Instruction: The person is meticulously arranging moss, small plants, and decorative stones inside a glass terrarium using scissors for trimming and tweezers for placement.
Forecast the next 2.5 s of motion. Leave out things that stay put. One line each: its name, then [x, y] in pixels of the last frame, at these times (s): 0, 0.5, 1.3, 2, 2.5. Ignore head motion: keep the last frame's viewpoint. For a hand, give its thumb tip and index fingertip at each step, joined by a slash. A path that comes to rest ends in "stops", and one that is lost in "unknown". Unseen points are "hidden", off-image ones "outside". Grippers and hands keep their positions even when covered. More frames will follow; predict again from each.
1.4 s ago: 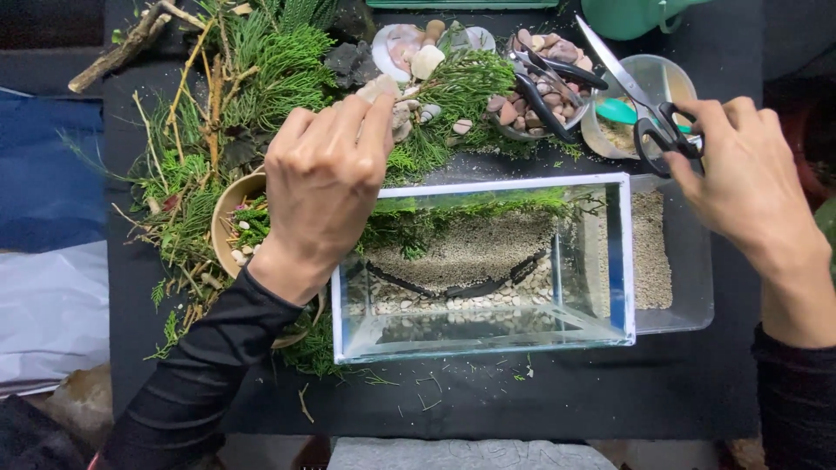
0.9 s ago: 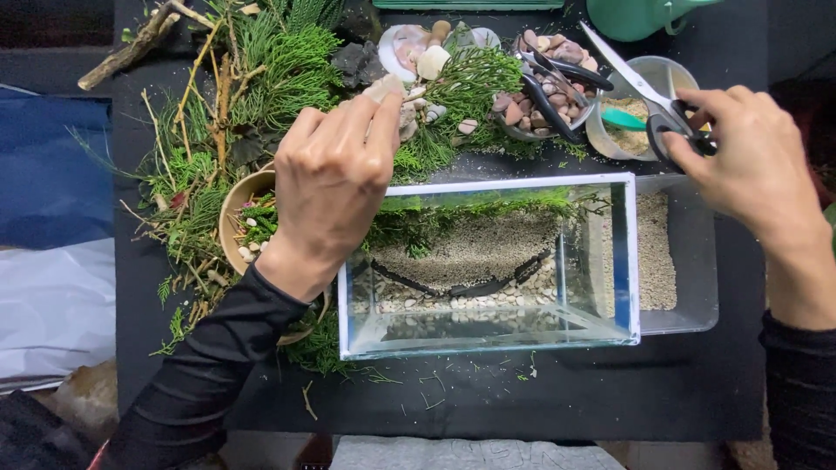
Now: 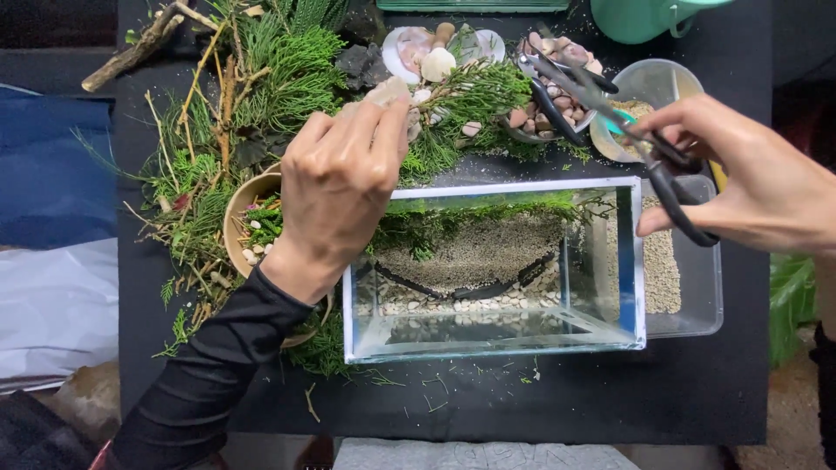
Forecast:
black-handled scissors: [630, 136] [597, 128] [615, 117] stops
left hand: [401, 108]/[394, 113] [390, 113]/[392, 106] [389, 113]/[391, 102] [394, 112]/[395, 96] [391, 113]/[395, 93]
right hand: [642, 229]/[634, 139] [597, 202]/[599, 131] [615, 186]/[621, 130] [621, 190]/[607, 120] [626, 189]/[617, 123]

